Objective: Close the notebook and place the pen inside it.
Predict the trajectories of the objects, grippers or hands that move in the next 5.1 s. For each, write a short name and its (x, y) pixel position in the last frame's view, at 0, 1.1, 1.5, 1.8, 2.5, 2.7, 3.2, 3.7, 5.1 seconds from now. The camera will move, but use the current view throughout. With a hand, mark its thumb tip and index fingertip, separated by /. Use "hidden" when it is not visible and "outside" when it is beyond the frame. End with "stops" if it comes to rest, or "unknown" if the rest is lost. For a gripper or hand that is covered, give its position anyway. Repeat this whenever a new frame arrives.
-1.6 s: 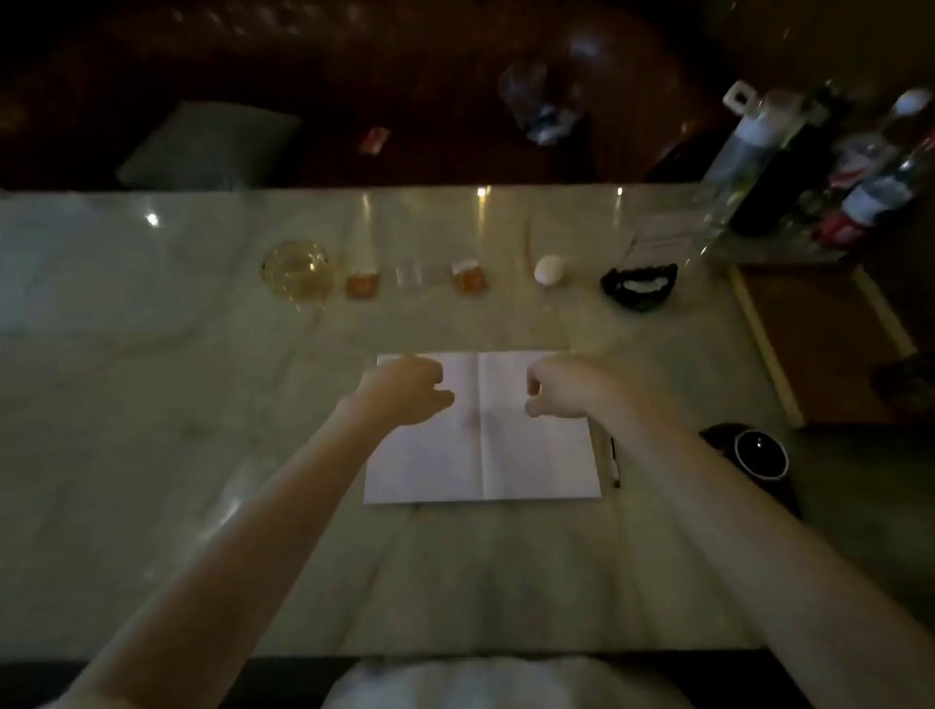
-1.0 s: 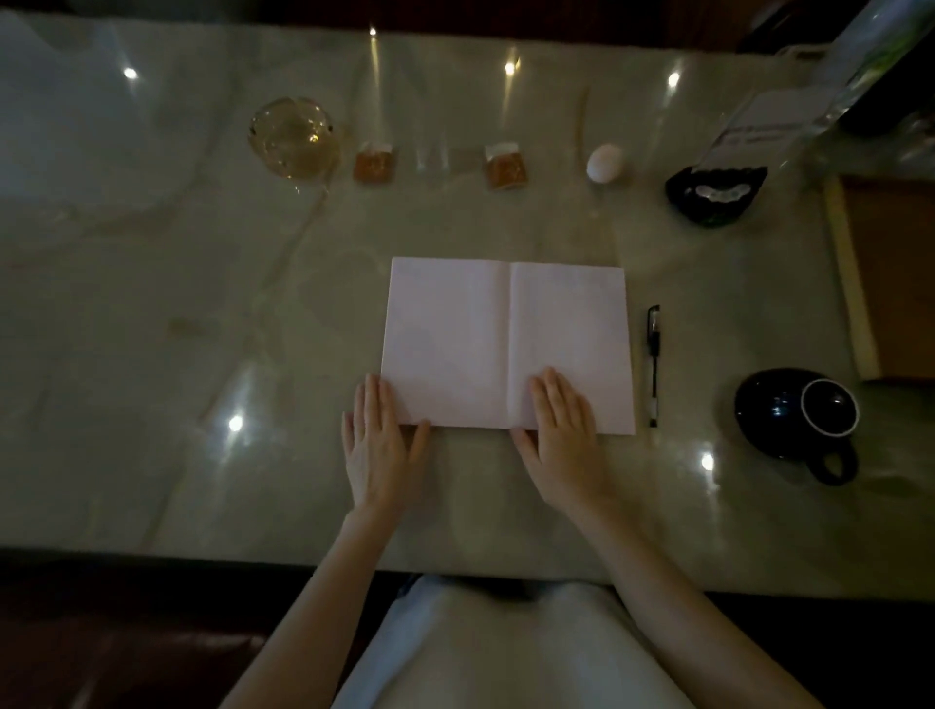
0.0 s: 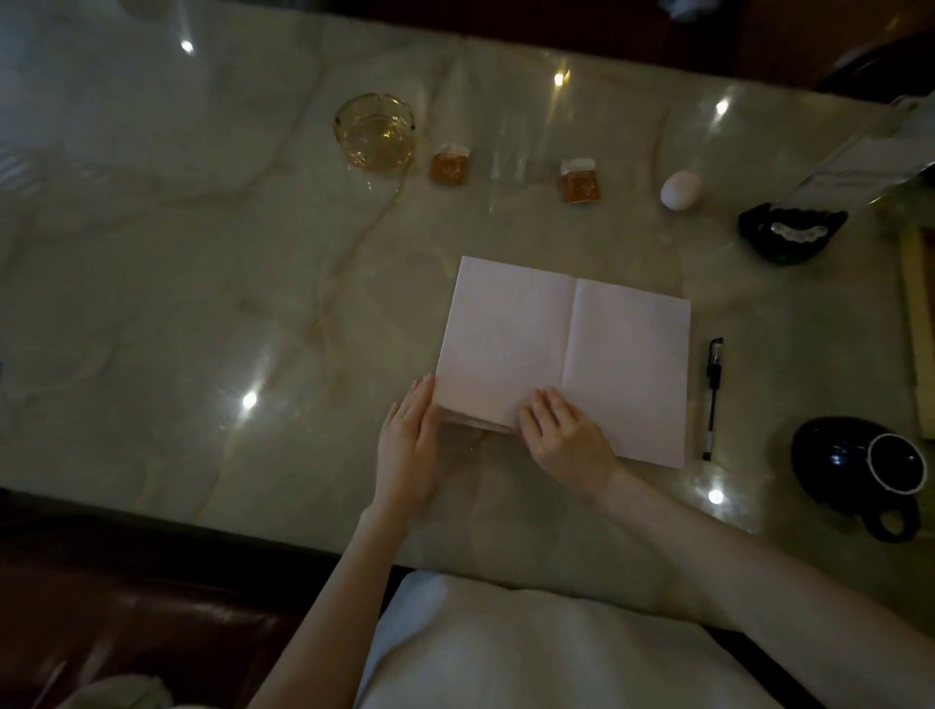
red and white notebook: (564, 360) (584, 349) (638, 366) (639, 365) (632, 365) (631, 369) (624, 370) (623, 372) (634, 368)
black pen: (711, 396) (711, 396) (711, 396) (711, 396) (711, 396) (711, 396) (711, 396) (710, 373) (623, 238)
left hand: (430, 401)/(430, 375) (516, 407)/(508, 383) (578, 452)/(590, 400) (586, 460)/(591, 417) (586, 442)/(585, 419) (590, 448)/(581, 424) (588, 349)/(587, 312) (598, 309)/(584, 270) (608, 311)/(603, 274)
right hand: (522, 413)/(529, 408) (589, 440)/(597, 444) (603, 447)/(599, 432) (638, 449)/(624, 432) (681, 447)/(684, 465) (679, 447)/(685, 461) (718, 411)/(713, 423) (714, 366)/(716, 363) (629, 226)/(635, 193)

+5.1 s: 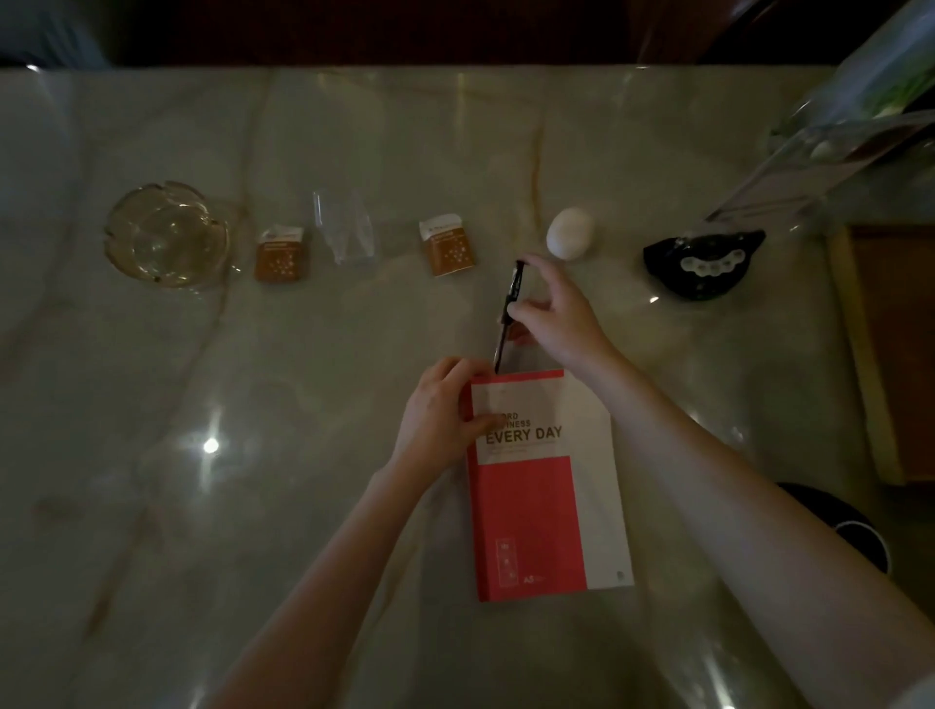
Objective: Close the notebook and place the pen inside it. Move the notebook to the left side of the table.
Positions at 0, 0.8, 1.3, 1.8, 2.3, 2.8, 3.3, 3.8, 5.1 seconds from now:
red and white notebook: (548, 482) (548, 489) (547, 494) (549, 512) (548, 508) (541, 500) (540, 498) (466, 485) outside
black pen: (508, 316) (489, 347) (480, 354) (482, 372) (490, 380) (490, 380) (488, 379) (400, 355) outside
left hand: (504, 419)/(491, 371) (505, 426)/(477, 363) (502, 430)/(476, 361) (496, 420)/(470, 359) (484, 423)/(457, 389) (502, 545)/(462, 492) (504, 546)/(487, 514) (426, 545)/(414, 494) outside
right hand: (510, 306)/(511, 260) (482, 351)/(489, 310) (473, 367)/(477, 327) (476, 380)/(478, 361) (531, 373)/(524, 351) (611, 532)/(624, 497) (607, 547)/(612, 512) (537, 514)/(542, 501) outside

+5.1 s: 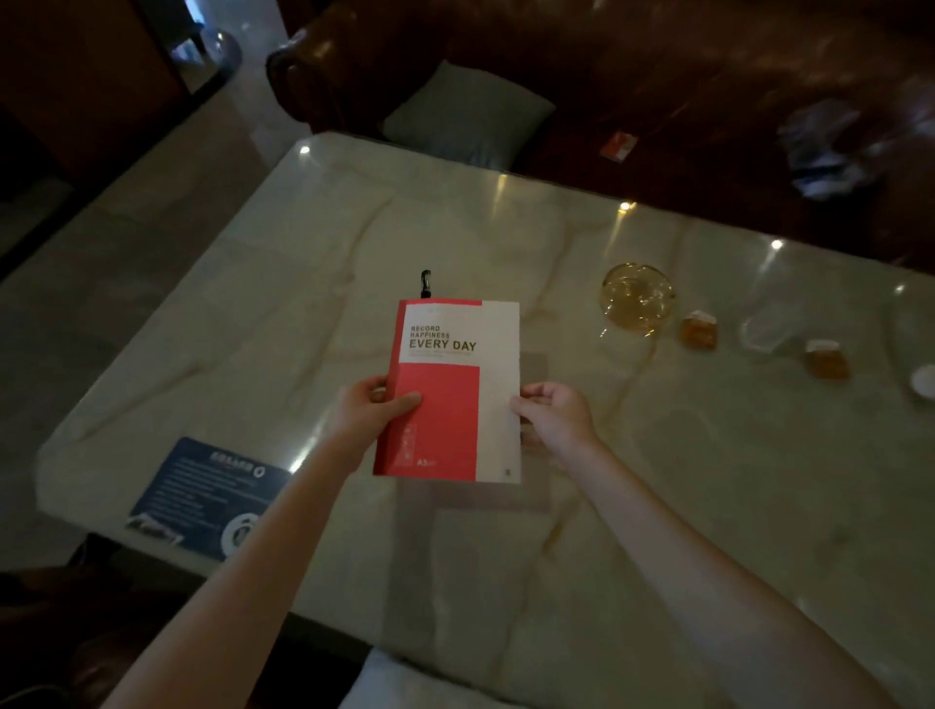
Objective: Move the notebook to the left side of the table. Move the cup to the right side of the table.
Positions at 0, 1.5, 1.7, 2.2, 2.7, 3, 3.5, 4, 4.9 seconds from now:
red and white notebook: (453, 389) (242, 325) (240, 325) (232, 317) (232, 317) (232, 317) (232, 317) hidden hidden
black pen: (425, 285) (234, 238) (234, 237) (236, 239) (236, 239) (236, 239) hidden hidden hidden
left hand: (421, 396)/(407, 383) (184, 310)/(173, 293) (184, 312)/(175, 296) (245, 297)/(255, 288) (489, 334)/(495, 288) (604, 407)/(615, 355) (713, 438)/(716, 397) (926, 492)/(905, 462) outside
right hand: (509, 400)/(518, 399) (253, 320)/(256, 331) (257, 327)/(265, 316) (296, 348)/(307, 320) (570, 352)/(585, 317) (740, 438)/(745, 400) (845, 508)/(851, 470) outside outside

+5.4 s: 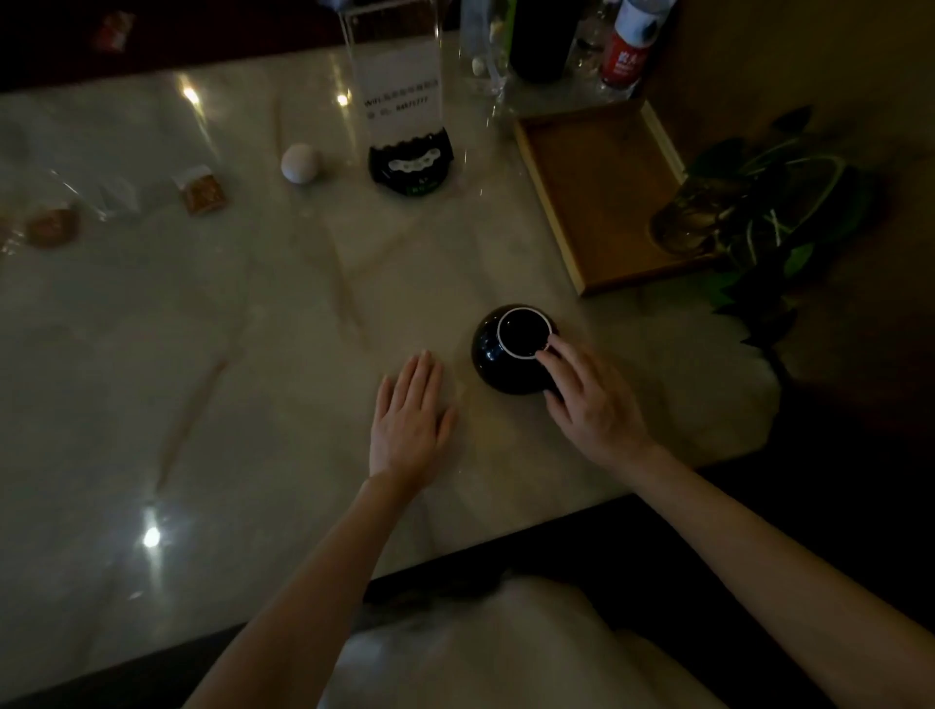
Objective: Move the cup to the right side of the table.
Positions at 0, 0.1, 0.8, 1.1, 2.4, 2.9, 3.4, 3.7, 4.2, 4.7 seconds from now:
black cup with white interior: (516, 349) (516, 349) (520, 346) (516, 343) (529, 312) (538, 320) (537, 321) (539, 321) (539, 322) (580, 315)
left hand: (454, 404)/(434, 360) (453, 404)/(434, 361) (451, 406)/(433, 366) (452, 408)/(433, 363) (452, 407)/(432, 361) (453, 408)/(433, 360) (455, 406)/(433, 361) (450, 410)/(430, 381) (452, 407)/(442, 371) (461, 400)/(445, 371)
right hand: (550, 389)/(542, 353) (543, 395)/(536, 381) (580, 405)/(579, 412) (575, 387)/(573, 401) (590, 340)/(578, 336) (593, 358)/(584, 354) (596, 351)/(589, 345) (581, 357)/(589, 331) (580, 352)/(584, 346) (624, 348)/(624, 353)

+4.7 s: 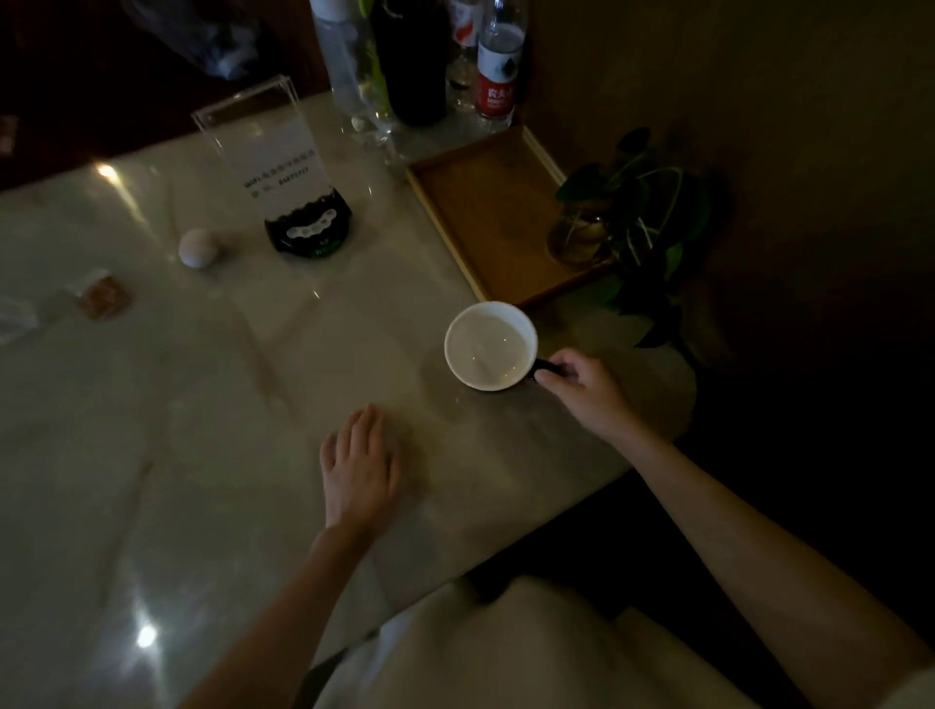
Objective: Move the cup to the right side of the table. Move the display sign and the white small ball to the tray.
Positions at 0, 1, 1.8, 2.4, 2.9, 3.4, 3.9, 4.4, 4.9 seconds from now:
black cup with white interior: (491, 346) (564, 328) (547, 327) (526, 333) (523, 336) (523, 351) stops
acrylic display sign with black base: (286, 178) (286, 178) (286, 178) (286, 178) (286, 178) (286, 178) (286, 178) (286, 178) (301, 194)
left hand: (394, 452)/(378, 423) (452, 385)/(428, 351) (454, 386)/(427, 354) (454, 384)/(427, 354) (453, 385)/(428, 355) (448, 372)/(428, 348) (300, 262)/(296, 268) (211, 243)/(182, 210) (208, 251)/(178, 231)
right hand: (534, 371)/(537, 375) (603, 362)/(604, 358) (591, 348)/(587, 346) (569, 315)/(574, 312) (567, 312)/(566, 310) (546, 292)/(541, 288) (414, 242)/(424, 255) (305, 240)/(326, 177) (298, 257)/(322, 195)

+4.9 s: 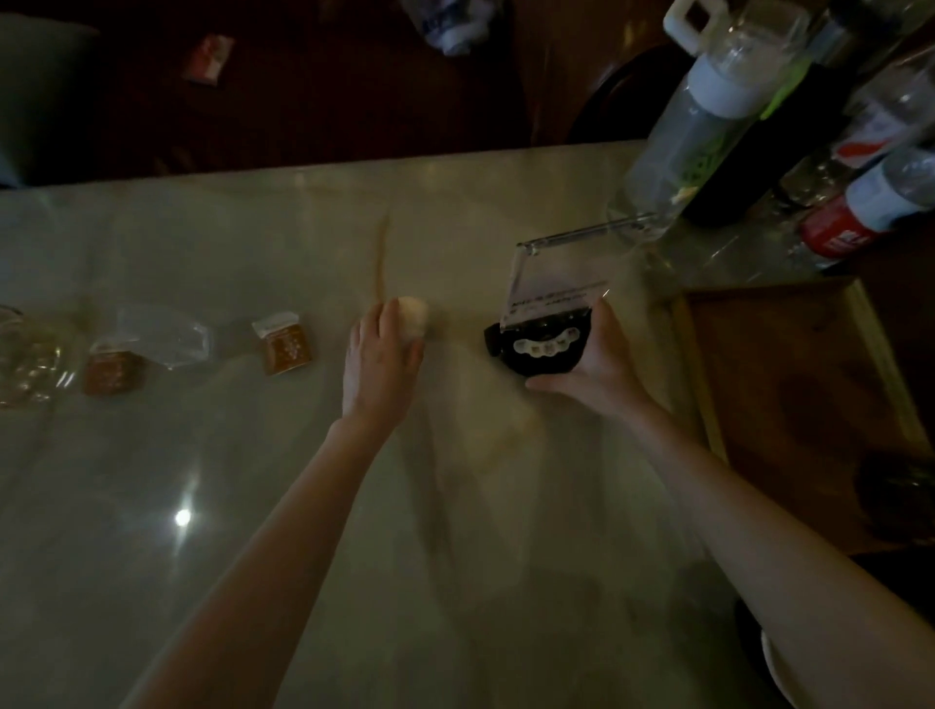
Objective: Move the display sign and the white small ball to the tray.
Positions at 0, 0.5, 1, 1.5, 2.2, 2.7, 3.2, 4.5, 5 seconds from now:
acrylic display sign with black base: (552, 307) (558, 311) (629, 303) (860, 337) (889, 308) (860, 312) (873, 306) (869, 309) (869, 289)
small white ball: (408, 319) (421, 332) (480, 337) (649, 344) (735, 330) (736, 315) stops
left hand: (417, 337)/(389, 300) (431, 353)/(405, 314) (486, 367)/(467, 315) (651, 378)/(641, 308) (718, 351)/(732, 302) (720, 332)/(731, 289) (725, 342)/(739, 285) (806, 335)/(805, 306) (824, 343)/(807, 298)
right hand: (521, 386)/(568, 304) (526, 387)/(575, 320) (570, 395)/(619, 320) (731, 438)/(830, 341) (789, 368)/(883, 330) (774, 364)/(862, 325) (785, 364)/(893, 322) outside/(866, 351) outside/(869, 305)

